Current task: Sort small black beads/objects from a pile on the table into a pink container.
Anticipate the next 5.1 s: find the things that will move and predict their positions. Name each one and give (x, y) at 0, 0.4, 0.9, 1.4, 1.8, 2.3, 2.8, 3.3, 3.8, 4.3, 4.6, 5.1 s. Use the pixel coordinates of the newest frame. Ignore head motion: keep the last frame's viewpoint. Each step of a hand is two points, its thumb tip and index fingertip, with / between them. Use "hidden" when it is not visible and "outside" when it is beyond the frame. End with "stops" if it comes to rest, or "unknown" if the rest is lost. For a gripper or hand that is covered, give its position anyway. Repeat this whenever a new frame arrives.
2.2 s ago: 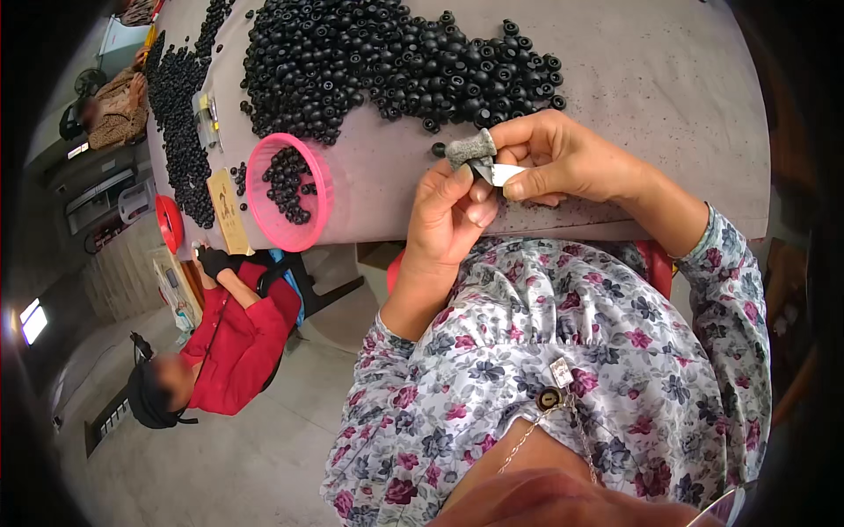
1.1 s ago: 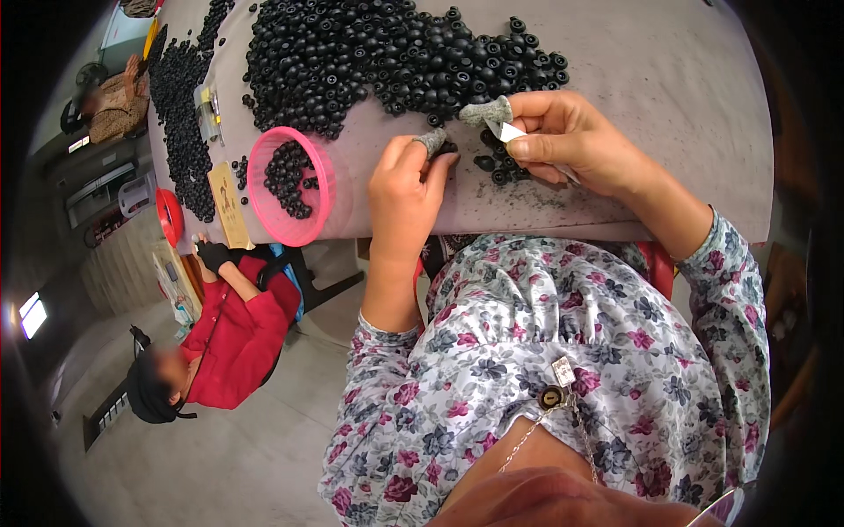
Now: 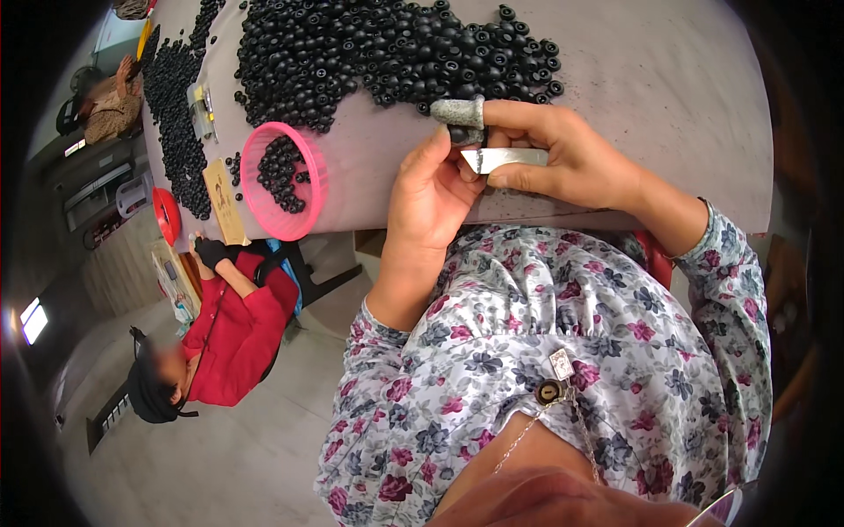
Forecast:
small metal trimming knife: (504, 159) (503, 162) (501, 158) (501, 160) (499, 154) (501, 161) (501, 162) (502, 158) (503, 162) (506, 141) (504, 131) (506, 129)
black bead: (456, 136) (461, 145) (464, 149) (467, 151) (470, 154) (468, 151) (469, 156) (469, 152) (470, 154) (242, 178) hidden hidden
left hand: (429, 127)/(460, 112) (434, 144)/(465, 131) (440, 148)/(472, 134) (445, 147)/(475, 143) (453, 150)/(485, 146) (445, 146)/(471, 140) (446, 149)/(473, 146) (445, 147)/(473, 148) (448, 150)/(469, 153) (231, 194)/(265, 206) (400, 117)/(396, 122) (442, 119)/(421, 114)
right hand: (497, 180)/(461, 118) (497, 185)/(454, 141) (499, 181)/(458, 145) (497, 180)/(461, 147) (497, 173)/(471, 161) (497, 180)/(462, 151) (500, 178)/(467, 159) (502, 180)/(464, 151) (501, 180)/(463, 154) (501, 156)/(498, 155) (498, 143)/(480, 137) (499, 140)/(499, 145)

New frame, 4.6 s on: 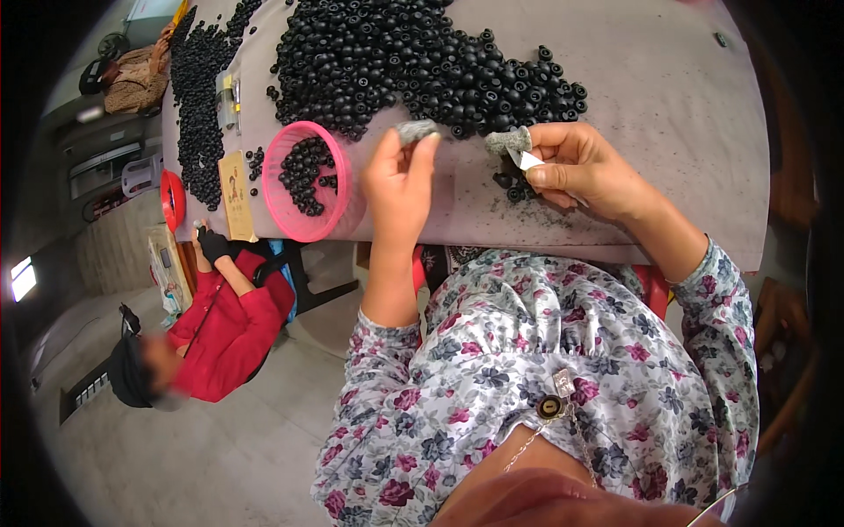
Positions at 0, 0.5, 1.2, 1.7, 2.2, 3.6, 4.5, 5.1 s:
small metal trimming knife: (531, 162) (533, 161) (529, 183) (530, 187) (530, 186) (527, 192) (533, 164) (533, 158)
black bead: hidden (468, 132) (486, 163) (493, 170) (496, 172) (495, 178) hidden hidden
left hand: (435, 137)/(430, 141) (471, 145)/(453, 137) (460, 154)/(490, 153) (467, 163)/(496, 159) (471, 162)/(492, 183) (470, 167)/(497, 179) (355, 171)/(371, 203) (468, 143)/(448, 145)
right hand: (525, 172)/(509, 166) (527, 170)/(526, 174) (522, 204)/(495, 158) (523, 206)/(495, 173) (523, 205)/(493, 177) (521, 207)/(495, 181) (528, 178)/(526, 178) (527, 171)/(526, 173)

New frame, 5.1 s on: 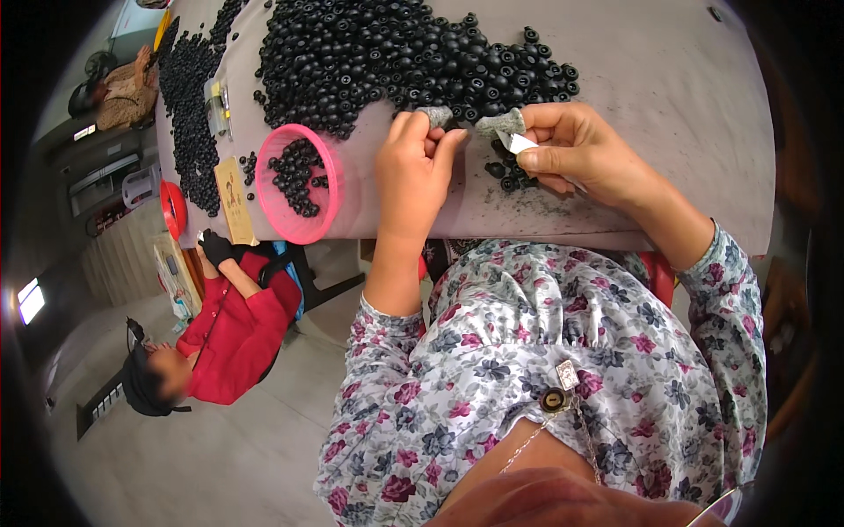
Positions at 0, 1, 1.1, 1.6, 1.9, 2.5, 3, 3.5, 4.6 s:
small metal trimming knife: (524, 145) (519, 143) (520, 144) (518, 142) (519, 142) (519, 141) (519, 162) stops
black bead: (451, 125) hidden hidden hidden hidden hidden (482, 142) (488, 149) (487, 155)
left hand: (457, 132)/(437, 136) (449, 135)/(440, 135) (451, 133)/(441, 137) (454, 129)/(442, 135) (458, 123)/(443, 131) (457, 120)/(445, 120) (451, 130)/(469, 158) (460, 140)/(477, 161) (462, 142)/(487, 152)
right hand: (519, 158)/(517, 161) (515, 156)/(512, 158) (515, 156)/(514, 158) (515, 155)/(516, 159) (514, 154)/(511, 156) (516, 153)/(510, 154) (518, 179)/(484, 126) (516, 178)/(484, 148) (515, 185)/(482, 154)

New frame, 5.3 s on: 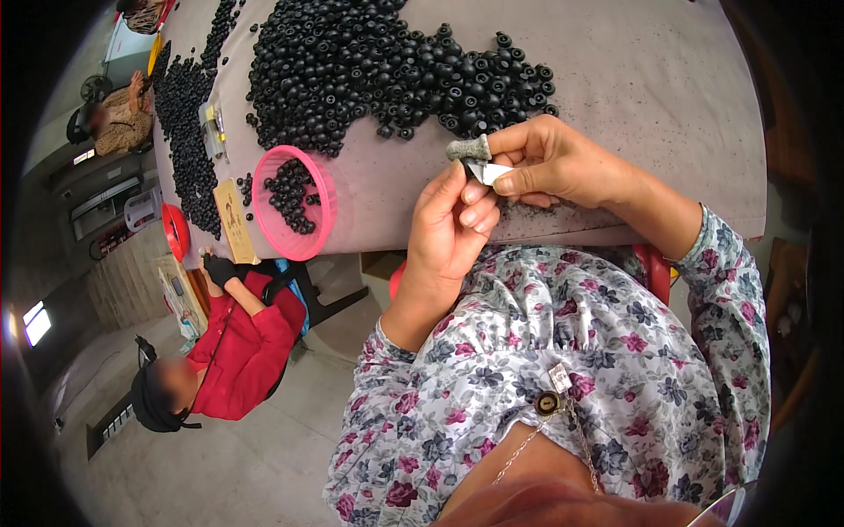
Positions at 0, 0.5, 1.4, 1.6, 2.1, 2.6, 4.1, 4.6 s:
black bead: (406, 133) (406, 133) (406, 133) (406, 133) (406, 133) (406, 133) (437, 155) (462, 168)
left hand: (447, 160)/(475, 167) (445, 160)/(471, 173) (443, 161)/(464, 178) (444, 162)/(465, 178) (447, 164)/(470, 177) (450, 168)/(476, 176) (435, 157)/(435, 159) (441, 166)/(464, 170)

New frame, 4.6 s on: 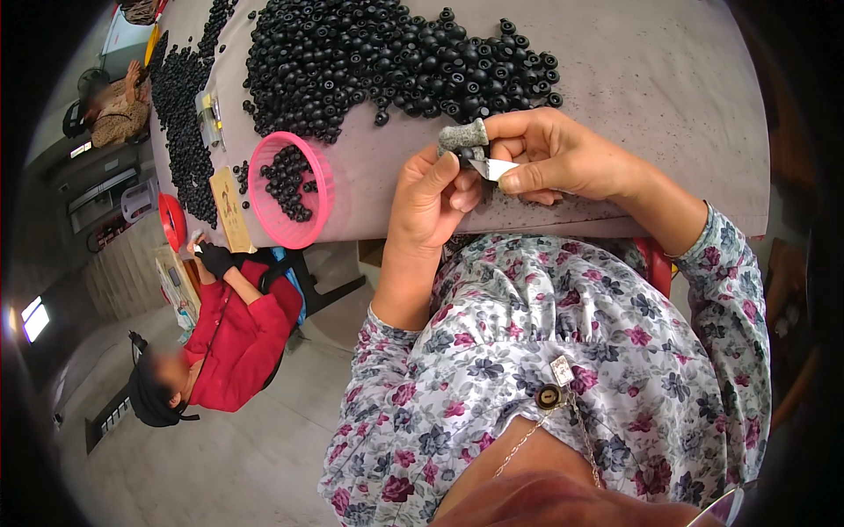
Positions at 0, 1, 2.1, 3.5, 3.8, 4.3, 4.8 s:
small metal trimming knife: (501, 169) (499, 167) (502, 171) (508, 140) (509, 139) (504, 146) (501, 169)
black bead: (381, 119) (381, 119) (381, 119) (381, 119) (385, 115) (417, 138) (465, 161)
left hand: (442, 153)/(465, 158) (448, 157)/(475, 158) (445, 161)/(470, 160) (253, 188)/(294, 184) (379, 120)/(367, 127) (419, 141)/(418, 138) (445, 160)/(469, 157)
right hand: (502, 185)/(463, 157) (500, 180)/(471, 168) (504, 187)/(459, 158) (501, 147)/(485, 145) (502, 147)/(485, 145) (499, 155)/(485, 152) (500, 185)/(464, 160)

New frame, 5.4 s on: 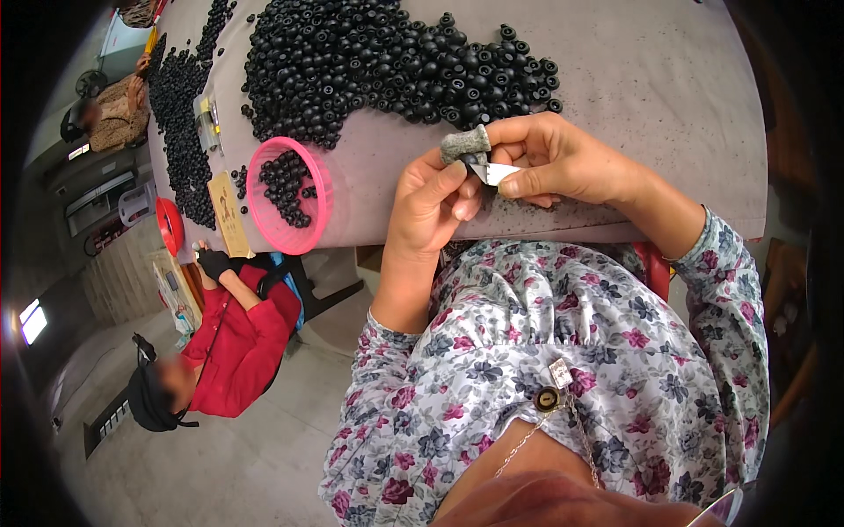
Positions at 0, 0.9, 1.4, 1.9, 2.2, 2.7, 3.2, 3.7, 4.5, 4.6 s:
small metal trimming knife: (501, 173) (503, 176) (502, 179) (503, 180) (502, 180) (507, 153) (519, 142) (521, 145) (502, 148) (500, 159)
black bead: hidden hidden hidden hidden hidden hidden hidden (440, 119) (447, 147) (454, 152)
left hand: (451, 162)/(473, 154) (455, 167)/(479, 152) (458, 174)/(480, 157) (455, 172)/(480, 157) (456, 174)/(480, 159) (451, 166)/(474, 161) (351, 153)/(373, 146) (443, 127)/(426, 122) (440, 150)/(446, 144) (440, 152)/(453, 150)
right hand: (501, 191)/(464, 163) (506, 195)/(469, 168) (507, 200)/(469, 170) (504, 196)/(465, 169) (505, 197)/(467, 171) (501, 159)/(482, 154) (507, 137)/(499, 141) (504, 135)/(488, 136) (500, 158)/(473, 133) (502, 169)/(468, 139)

